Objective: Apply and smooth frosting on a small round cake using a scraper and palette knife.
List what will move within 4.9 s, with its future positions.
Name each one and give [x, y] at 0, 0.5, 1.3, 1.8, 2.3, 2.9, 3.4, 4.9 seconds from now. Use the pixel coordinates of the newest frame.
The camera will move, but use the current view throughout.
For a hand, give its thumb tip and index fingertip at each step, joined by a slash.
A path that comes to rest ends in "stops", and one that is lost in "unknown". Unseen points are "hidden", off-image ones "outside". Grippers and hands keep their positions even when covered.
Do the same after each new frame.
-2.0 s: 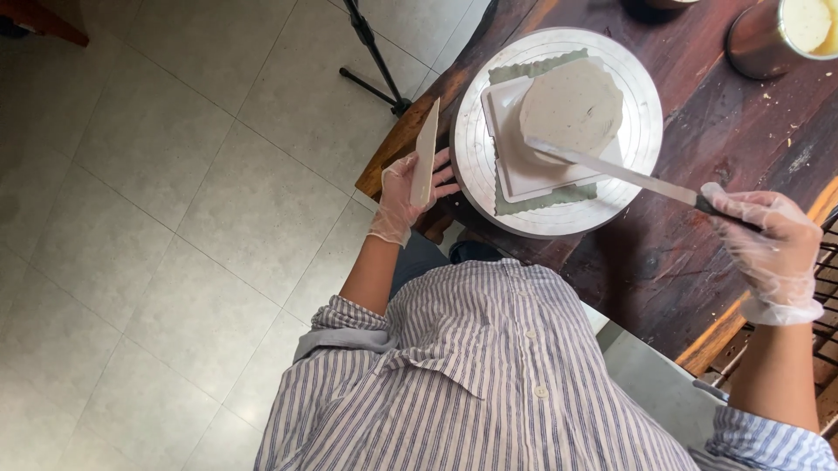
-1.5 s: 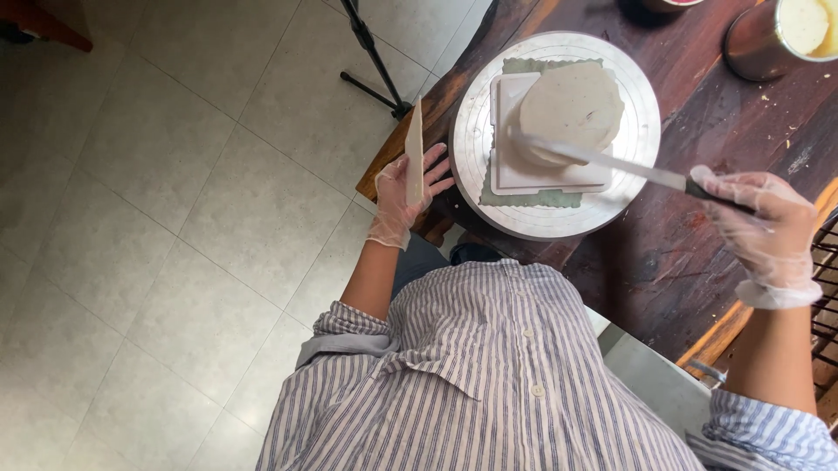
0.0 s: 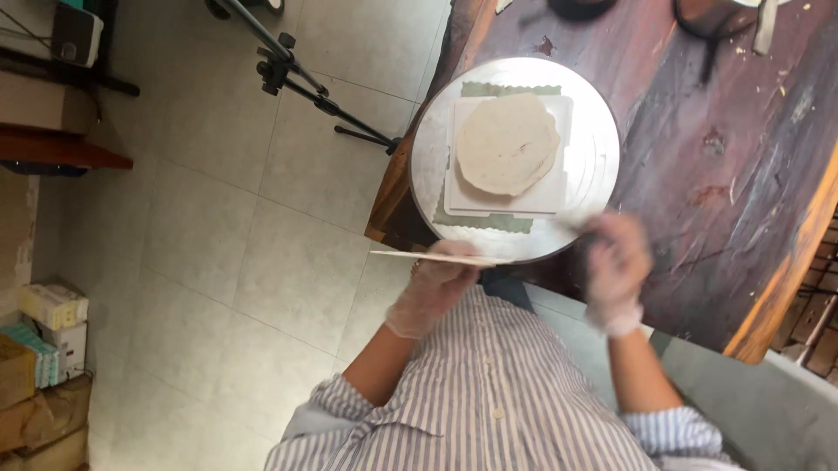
white plastic scraper: [439, 258] [581, 261] [559, 236] [567, 235] [562, 244] [565, 254] [566, 252] [569, 233]
round metal cake turntable: [515, 160] [515, 160] [535, 193] [510, 189] [498, 185] [492, 182] [490, 185] [480, 188]
small round frosted cake on white board: [507, 144] [507, 144] [545, 181] [528, 175] [525, 181] [511, 189] [493, 193] [493, 178]
left hand: [457, 263]/[462, 258] [549, 290]/[570, 281] [511, 295]/[516, 284] [430, 258]/[427, 229] [421, 260]/[429, 227] [394, 240]/[399, 200] [392, 249]/[406, 205] [397, 254]/[407, 217]
right hand: [611, 233]/[612, 210] [576, 283]/[583, 273] [569, 256]/[577, 261] [580, 251]/[589, 257] [578, 256]/[585, 260] [578, 260]/[583, 261] [577, 257]/[579, 254] [584, 240]/[581, 237]

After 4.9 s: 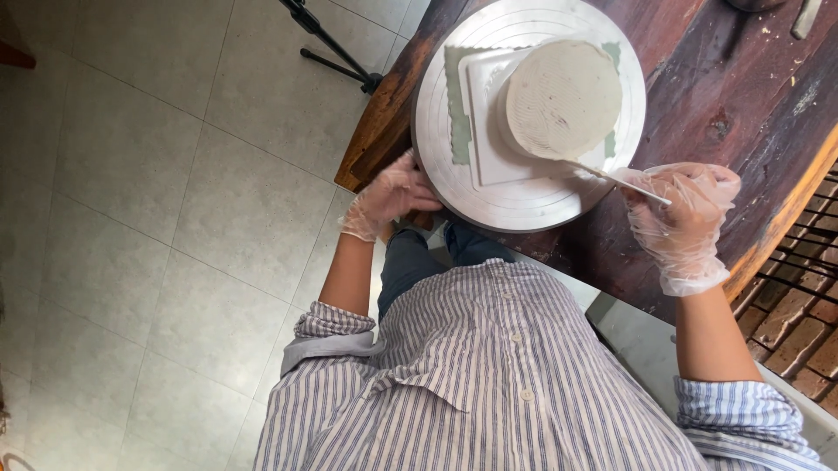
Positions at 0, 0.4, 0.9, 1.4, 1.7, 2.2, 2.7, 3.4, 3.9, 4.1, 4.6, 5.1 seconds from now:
white plastic scraper: [615, 181] [615, 189] [606, 189] [600, 187] [600, 181] [604, 177] [609, 180] [615, 187] [615, 192] [621, 191] [733, 190] [590, 178]
round metal cake turntable: [529, 115] [527, 114] [528, 110] [531, 111] [529, 112] [533, 118] [530, 119] [522, 120] [522, 120] [523, 118] [530, 45] [530, 45]
small round frosted cake on white board: [562, 101] [561, 110] [554, 119] [542, 119] [535, 114] [543, 109] [551, 107] [555, 119] [553, 127] [550, 129] [538, 29] [538, 29]
left hand: [413, 180]/[425, 140] [405, 168]/[410, 122] [400, 164]/[397, 112] [405, 172]/[402, 120] [386, 170]/[385, 115] [401, 178]/[411, 125] [405, 174]/[416, 135] [393, 160]/[393, 100] [397, 173]/[415, 127] [387, 159]/[401, 104] [394, 138]/[378, 103] [595, 257]/[593, 205]
right hand: [629, 190]/[629, 186] [627, 191]/[625, 186] [621, 195]/[621, 187] [622, 198]/[619, 186] [619, 194]/[616, 180] [623, 192]/[621, 179] [617, 179]/[622, 177] [635, 193]/[632, 181] [644, 197]/[637, 185] [650, 195]/[645, 184] [750, 221]/[752, 208] [588, 221]/[605, 206]

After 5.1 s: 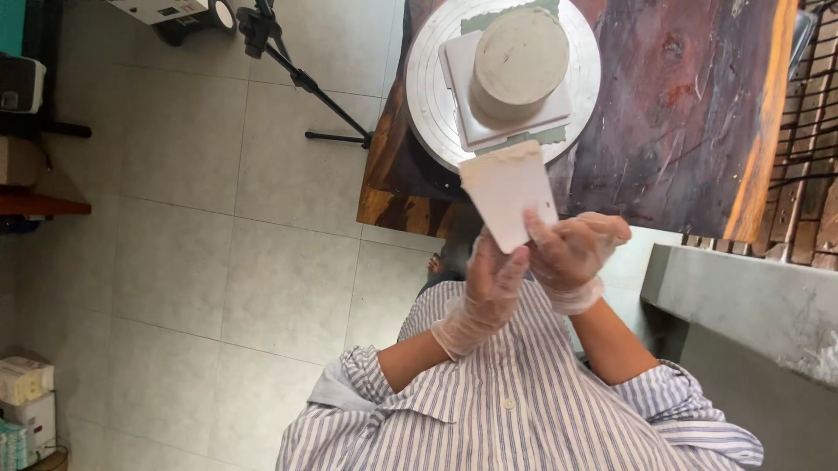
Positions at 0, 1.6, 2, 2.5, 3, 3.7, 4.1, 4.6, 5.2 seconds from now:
metal palette knife with black handle: hidden hidden [542, 116] [530, 142] [526, 168] [523, 67] [503, 71] [504, 76] [513, 83]
white plastic scraper: [509, 194] [446, 208] [433, 202] [409, 185] [392, 166] [407, 200] [429, 200] [435, 201] [445, 204]
round metal cake turntable: [503, 81] [503, 81] [503, 81] [503, 81] [503, 81] [503, 81] [433, 109] stops
small round frosted cake on white board: [520, 62] [520, 62] [520, 62] [520, 62] [520, 62] [520, 62] [435, 94] stops
left hand: [534, 262]/[523, 215] [391, 192]/[399, 184] [383, 177]/[393, 172] [361, 163]/[373, 161] [343, 154]/[353, 151] [388, 217]/[396, 200] [408, 214]/[415, 197] [413, 214]/[422, 196] [421, 217]/[432, 200]

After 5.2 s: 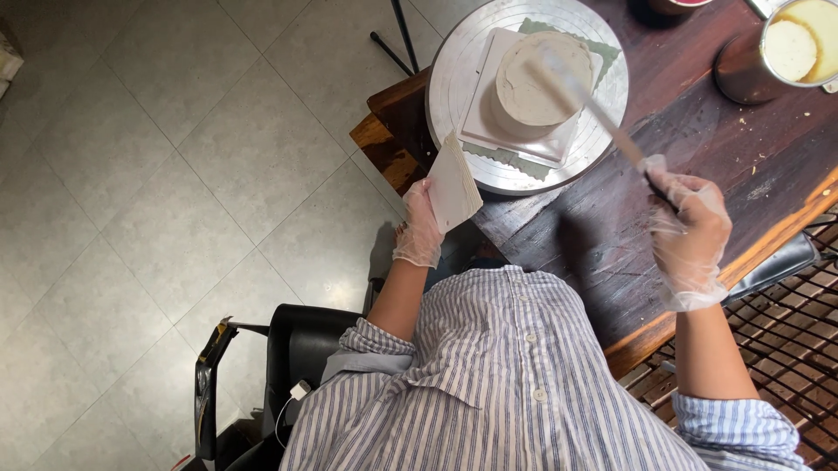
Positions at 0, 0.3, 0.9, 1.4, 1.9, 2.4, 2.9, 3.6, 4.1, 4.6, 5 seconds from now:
metal palette knife with black handle: [605, 123] [632, 108] [598, 123] [628, 101] [609, 106] [614, 109] [580, 103] [584, 89] [577, 101] [577, 59] [578, 103]
white plastic scraper: [453, 184] [461, 191] [463, 191] [463, 191] [461, 189] [446, 177] [458, 179] [454, 189] [430, 169] [440, 177] [431, 166]
small round frosted cake on white board: [543, 82] [545, 82] [544, 82] [544, 82] [541, 82] [538, 83] [538, 81] [527, 78] [525, 72] [527, 66] [535, 59]
left hand: [425, 179]/[445, 172] [434, 185]/[453, 179] [435, 185]/[454, 179] [435, 185]/[452, 179] [433, 183]/[452, 178] [418, 173]/[437, 165] [427, 171]/[444, 166] [427, 179]/[444, 173] [406, 166]/[424, 158] [417, 169]/[439, 162] [403, 165]/[418, 157]
right hand: [645, 195]/[648, 175] [670, 186]/[672, 165] [647, 190]/[649, 171] [665, 175]/[667, 155] [653, 179]/[654, 159] [655, 187]/[658, 168] [628, 167]/[629, 146] [633, 145]/[631, 128] [627, 155]/[629, 138] [633, 104]/[630, 87] [636, 141]/[637, 118]

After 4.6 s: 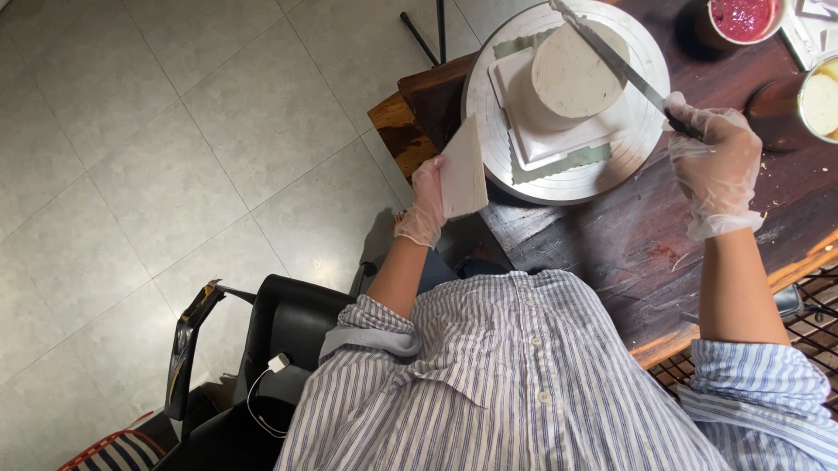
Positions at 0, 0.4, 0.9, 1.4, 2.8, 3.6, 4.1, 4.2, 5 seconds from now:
metal palette knife with black handle: [630, 73] [624, 117] [657, 72] [649, 92] [604, 200] [626, 194] [607, 213] [602, 221] [657, 113]
white plastic scraper: [462, 170] [454, 158] [474, 188] [457, 163] [455, 168] [460, 190] [468, 181] [467, 177] [465, 201]
small round frosted cake on white board: [577, 72] [586, 67] [590, 70] [598, 70] [603, 77] [603, 77] [603, 77] [603, 77] [598, 89]
left hand: [441, 158]/[463, 155] [426, 152]/[443, 147] [454, 172]/[481, 170] [434, 156]/[452, 152] [431, 153]/[447, 150] [435, 150]/[446, 150] [451, 136]/[458, 145] [449, 134]/[455, 142] [444, 186]/[467, 184]
right hand: [677, 127]/[677, 110] [675, 164]/[680, 141] [702, 130]/[707, 109] [693, 147]/[704, 129] [653, 242]/[650, 219] [691, 239]/[677, 220] [678, 245]/[672, 216] [673, 250]/[665, 225] [719, 184]/[727, 165]

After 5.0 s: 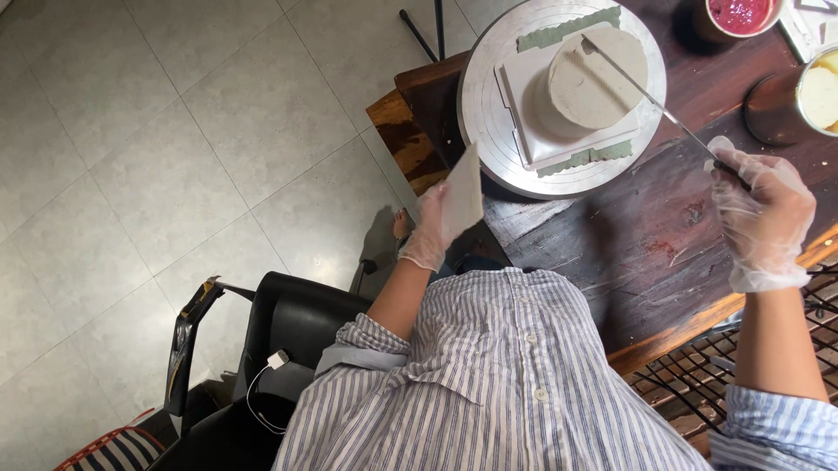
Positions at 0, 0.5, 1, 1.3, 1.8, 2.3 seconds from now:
metal palette knife with black handle: [655, 103] [637, 133] [643, 107] [639, 128] [658, 101] [627, 116]
white plastic scraper: [462, 195] [474, 195] [470, 190] [462, 179] [459, 170] [458, 168]
left hand: [441, 180]/[464, 178] [456, 181]/[485, 175] [451, 176]/[480, 171] [442, 165]/[467, 161] [437, 156]/[462, 153] [439, 155]/[464, 149]
right hand: [717, 174]/[726, 155] [693, 185]/[699, 171] [692, 171]/[698, 155] [694, 184]/[698, 166] [708, 160]/[717, 144] [680, 159]/[688, 142]

